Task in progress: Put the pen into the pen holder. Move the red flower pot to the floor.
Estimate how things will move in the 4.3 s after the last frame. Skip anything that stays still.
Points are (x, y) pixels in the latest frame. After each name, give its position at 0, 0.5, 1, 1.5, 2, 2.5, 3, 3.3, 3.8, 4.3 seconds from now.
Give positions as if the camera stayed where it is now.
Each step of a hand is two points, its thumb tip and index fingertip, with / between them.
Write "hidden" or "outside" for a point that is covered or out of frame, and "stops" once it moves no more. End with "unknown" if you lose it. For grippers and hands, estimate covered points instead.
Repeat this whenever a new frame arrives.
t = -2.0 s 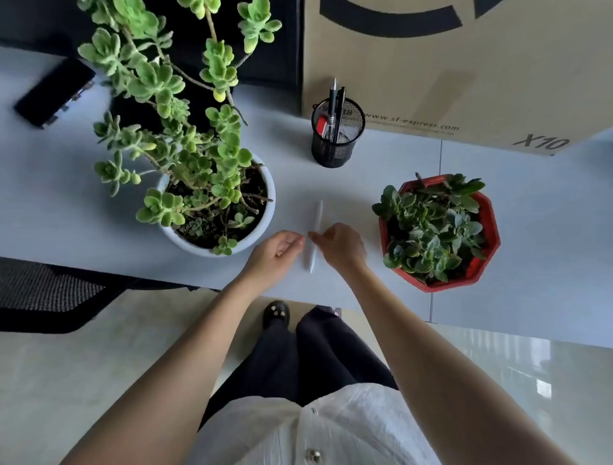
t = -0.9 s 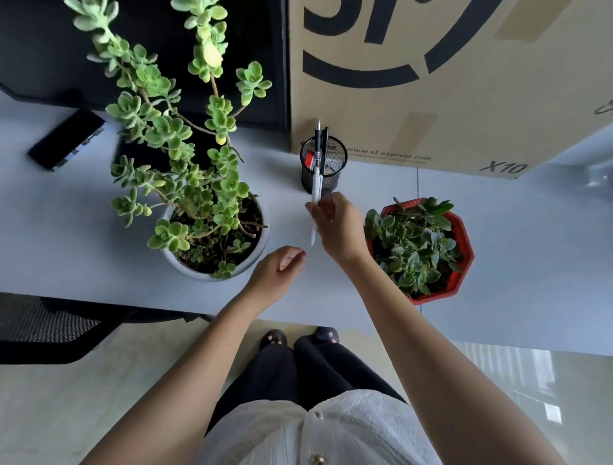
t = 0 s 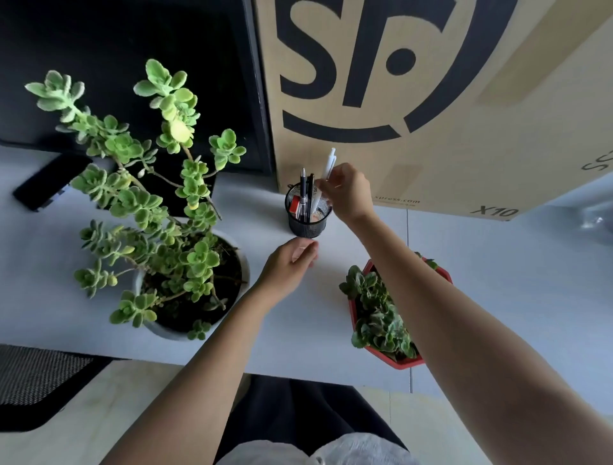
white pen: (323, 182) (318, 192) (312, 196) stops
red octagonal flower pot with succulent: (391, 318) (391, 318) (391, 318) (391, 318) (391, 318) (391, 318) (391, 318) (405, 314) stops
left hand: (316, 244)/(320, 247) (316, 238)/(320, 242) (317, 236)/(320, 242) (322, 235)/(326, 238) (334, 260)/(337, 259) (347, 324)/(350, 328) (389, 382)/(367, 336) (410, 383)/(394, 335) (407, 374)/(400, 350) (400, 375)/(373, 338)
right hand: (316, 181)/(330, 183) (313, 196)/(321, 195) (311, 192)/(318, 189) (323, 189)/(335, 188) (365, 212)/(368, 213) (442, 316)/(438, 313) (471, 353)/(465, 351) (445, 350)/(436, 334) (441, 346)/(417, 319) (425, 349)/(413, 325)

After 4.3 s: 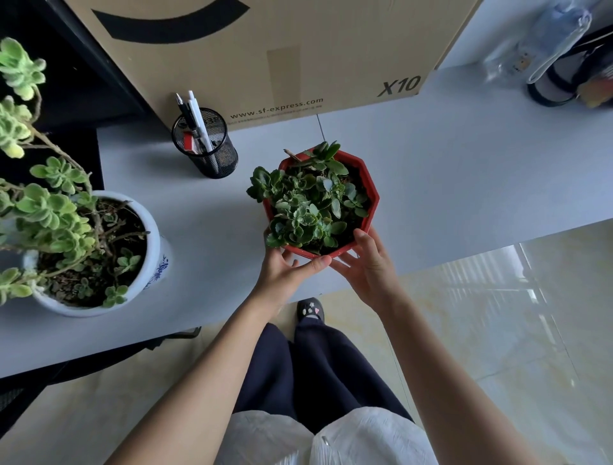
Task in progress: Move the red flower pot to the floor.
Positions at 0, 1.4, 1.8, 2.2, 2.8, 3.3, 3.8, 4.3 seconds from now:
red octagonal flower pot with succulent: (321, 204) (586, 309) outside outside outside outside outside outside
left hand: (332, 261)/(310, 244) (542, 375)/(532, 293) outside outside outside outside outside outside
right hand: (351, 230)/(341, 216) (596, 374)/(590, 329) outside outside outside outside outside outside

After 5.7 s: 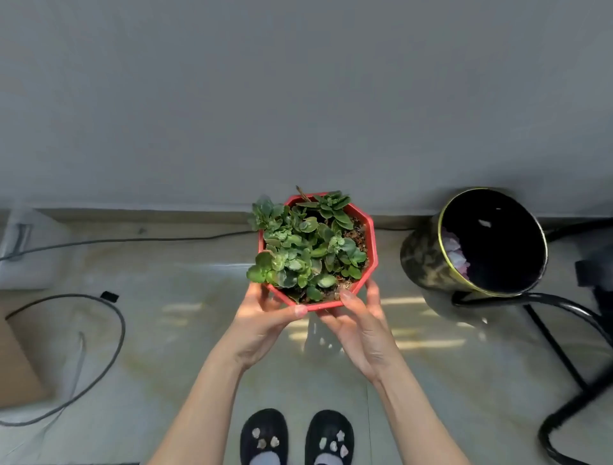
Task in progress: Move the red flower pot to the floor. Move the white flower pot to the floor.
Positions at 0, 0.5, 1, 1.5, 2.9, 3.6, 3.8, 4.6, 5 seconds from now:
red octagonal flower pot with succulent: (317, 251) (303, 255) (302, 253) (300, 252) (281, 292) (281, 292) (281, 292) (281, 292) hidden
left hand: (309, 322)/(289, 280) (298, 292)/(289, 265) (294, 284)/(288, 259) (293, 281)/(287, 258) (264, 281)/(258, 269) unknown
right hand: (332, 296)/(347, 264) (314, 282)/(323, 263) (310, 277)/(317, 260) (308, 275)/(317, 256) (321, 271)/(325, 269) unknown

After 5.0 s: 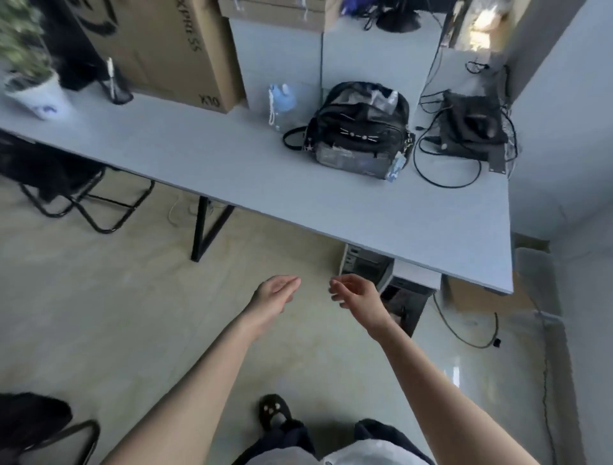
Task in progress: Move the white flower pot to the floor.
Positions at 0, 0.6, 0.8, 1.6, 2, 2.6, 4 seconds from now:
left hand: (298, 280)/(299, 279) (127, 246)/(131, 248) (98, 231)/(108, 233) outside/(13, 159) outside outside (12, 92)/(23, 91)
right hand: (333, 283)/(331, 285) (160, 241)/(156, 245) (127, 224)/(125, 227) (25, 151)/(33, 158) outside outside (23, 81)/(41, 90)

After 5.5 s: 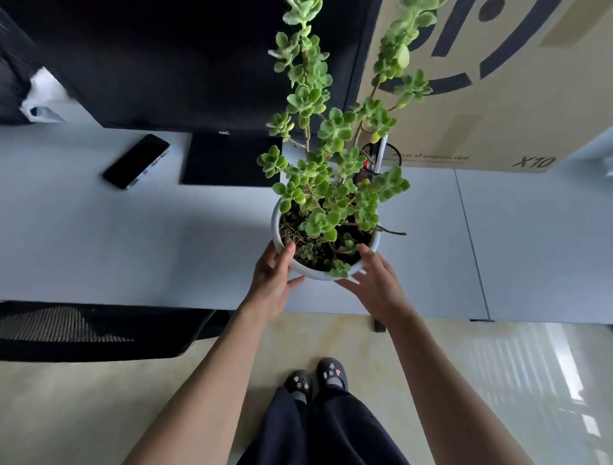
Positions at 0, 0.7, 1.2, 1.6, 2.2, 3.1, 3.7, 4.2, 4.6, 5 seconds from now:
white flower pot with tall succulent: (326, 233) (461, 286) outside outside outside outside outside outside outside outside
left hand: (293, 240)/(295, 232) (426, 288)/(427, 274) outside outside outside outside outside outside outside outside
right hand: (359, 247)/(341, 245) (509, 325)/(471, 309) outside outside outside outside outside outside outside outside

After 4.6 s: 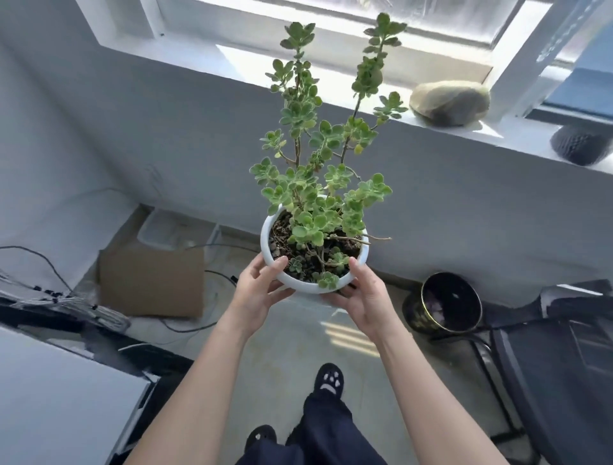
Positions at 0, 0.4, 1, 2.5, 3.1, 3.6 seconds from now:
white flower pot with tall succulent: (314, 244) (313, 205) (293, 230) (294, 270) stops
left hand: (287, 260)/(289, 250) (294, 216)/(293, 213) (280, 239)/(279, 235) (287, 277)/(286, 272) stops
right hand: (344, 260)/(332, 261) (338, 216)/(329, 217) (309, 239)/(305, 238) (304, 276)/(301, 273) (305, 277)/(302, 274) (307, 275)/(306, 271)

